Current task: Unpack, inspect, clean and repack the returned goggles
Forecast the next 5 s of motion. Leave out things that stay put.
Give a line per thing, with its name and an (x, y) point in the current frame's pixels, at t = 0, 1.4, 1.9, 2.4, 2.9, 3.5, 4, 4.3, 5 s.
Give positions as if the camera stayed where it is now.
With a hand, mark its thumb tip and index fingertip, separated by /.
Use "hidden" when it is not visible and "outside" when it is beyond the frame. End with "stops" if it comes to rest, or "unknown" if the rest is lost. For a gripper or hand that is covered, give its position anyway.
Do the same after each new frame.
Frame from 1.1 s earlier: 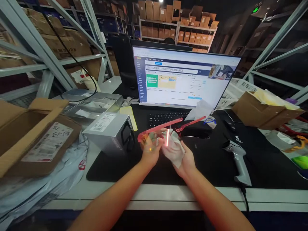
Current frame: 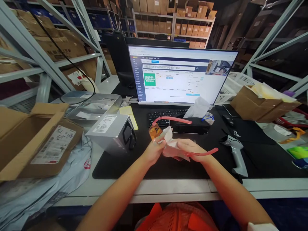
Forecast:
pink-framed goggles with tinted lens: (168, 142) hidden hidden (158, 137) (170, 152) (166, 142) (172, 137) (173, 137) (169, 132)
light gray cleaning cloth: (172, 145) (240, 132) stops
white tissue: hidden hidden hidden (256, 117) (188, 144) (176, 132) (226, 163) (176, 147) (173, 145)
right hand: (177, 143)/(165, 146) (269, 124)/(272, 125) (282, 121)/(289, 122) (260, 116)/(257, 113) (188, 137)/(184, 138) (175, 134)/(173, 127) (206, 163)/(205, 147) (174, 151)/(168, 141) (173, 153)/(168, 142)

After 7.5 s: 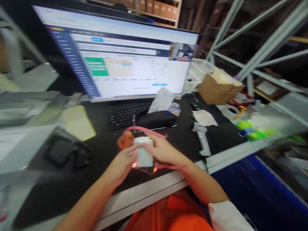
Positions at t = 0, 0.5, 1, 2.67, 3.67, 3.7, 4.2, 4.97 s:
pink-framed goggles with tinted lens: (140, 153) (136, 149) (132, 145) (128, 149) (140, 154) (140, 154) (140, 158) (132, 156)
white tissue: (143, 151) (141, 150) (139, 149) (140, 146) (144, 146) (144, 147) (145, 154) (147, 160)
small clear spray bottle with blue liquid: (246, 132) (255, 127) hidden (247, 127) (233, 132) stops
right hand: (144, 147)/(142, 136) (262, 121)/(271, 120) unknown

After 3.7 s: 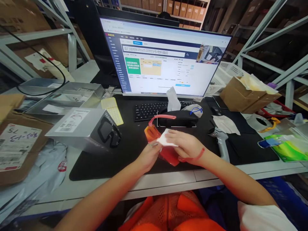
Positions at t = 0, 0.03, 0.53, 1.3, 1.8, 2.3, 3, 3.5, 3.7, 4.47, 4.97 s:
pink-framed goggles with tinted lens: (162, 144) (162, 144) (162, 148) (157, 144) (160, 147) (162, 141) (154, 133) (148, 131) (152, 134) (148, 133) (146, 134)
white tissue: (167, 139) (167, 139) (168, 145) (168, 151) (180, 154) (223, 157) (165, 151) (178, 146) (174, 141) (167, 143) (188, 135)
left hand: (162, 143)/(167, 141) (162, 143)/(168, 142) (163, 145)/(167, 147) (160, 141)/(167, 143) (161, 145)/(166, 140) (160, 141)/(157, 137) (155, 137)/(153, 135) (147, 131)/(144, 127) (151, 135)/(145, 127) (150, 135)/(148, 133) (143, 132)/(141, 124)
right hand: (175, 146)/(165, 143) (174, 147)/(164, 145) (173, 158)/(159, 154) (175, 166)/(161, 155) (188, 163)/(175, 161) (205, 157)/(200, 144) (170, 160)/(156, 154) (186, 151)/(173, 144) (182, 152)/(176, 137) (171, 148)/(160, 147) (186, 139)/(182, 132)

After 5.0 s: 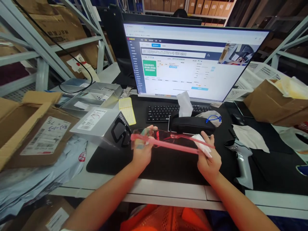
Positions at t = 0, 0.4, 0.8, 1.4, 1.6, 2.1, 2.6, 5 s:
pink-framed goggles with tinted lens: (156, 139) (166, 149) (168, 150) (163, 150) (166, 150) (162, 141) (168, 143) (195, 150)
white tissue: (202, 145) (192, 147) (181, 158) (197, 141) (188, 148) (196, 141) (226, 148) (199, 154)
left hand: (154, 136)/(152, 127) (165, 145)/(166, 139) (169, 144)/(173, 144) (163, 148)/(166, 139) (168, 151)/(170, 143) (162, 137)/(170, 139) (159, 141)/(156, 131) (185, 144)/(190, 137)
right hand: (199, 150)/(195, 141) (190, 155)/(182, 148) (188, 164)/(173, 161) (198, 145)/(190, 138) (192, 153)/(182, 148) (202, 141)/(194, 137) (222, 145)/(220, 149) (204, 153)/(194, 152)

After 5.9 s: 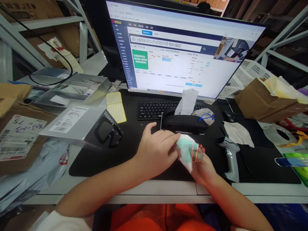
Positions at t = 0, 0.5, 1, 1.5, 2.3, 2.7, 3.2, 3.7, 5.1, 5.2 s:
pink-framed goggles with tinted lens: (185, 150) (190, 152) (186, 148) (185, 145) (185, 142) (183, 140) (183, 140) (186, 142) (170, 137) (175, 144)
white tissue: (186, 151) (192, 154) (190, 152) (197, 153) (190, 151) (192, 147) (189, 152) (192, 153) (235, 141) (238, 140)
left hand: (175, 145)/(180, 138) (178, 147)/(183, 140) (175, 145)/(180, 136) (172, 137)/(177, 130) (172, 138)/(176, 132) (171, 138)/(174, 131) (171, 140)/(171, 137) (174, 142)/(174, 137) (172, 126)/(179, 130) (179, 137)/(186, 141)
right hand: (190, 150)/(184, 145) (196, 152)/(185, 147) (195, 154)/(186, 153) (205, 161)/(195, 151) (197, 166)/(189, 154) (195, 153)/(190, 150) (203, 169)/(189, 152) (196, 155)/(191, 153) unknown

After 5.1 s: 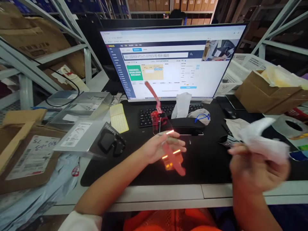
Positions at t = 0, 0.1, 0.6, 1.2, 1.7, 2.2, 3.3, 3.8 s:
pink-framed goggles with tinted lens: (166, 141) (171, 148) (177, 166) (178, 155) (180, 154) (177, 151) (136, 120) hidden
white tissue: (230, 139) (233, 137) (191, 149) (206, 131) (195, 137) (188, 154) (262, 118) (260, 124)
left hand: (166, 131)/(175, 133) (173, 140)/(182, 144) (182, 159)/(189, 171) (179, 152)/(183, 143) (180, 152)/(186, 147) (179, 145)/(181, 148) (141, 116)/(146, 117) unknown

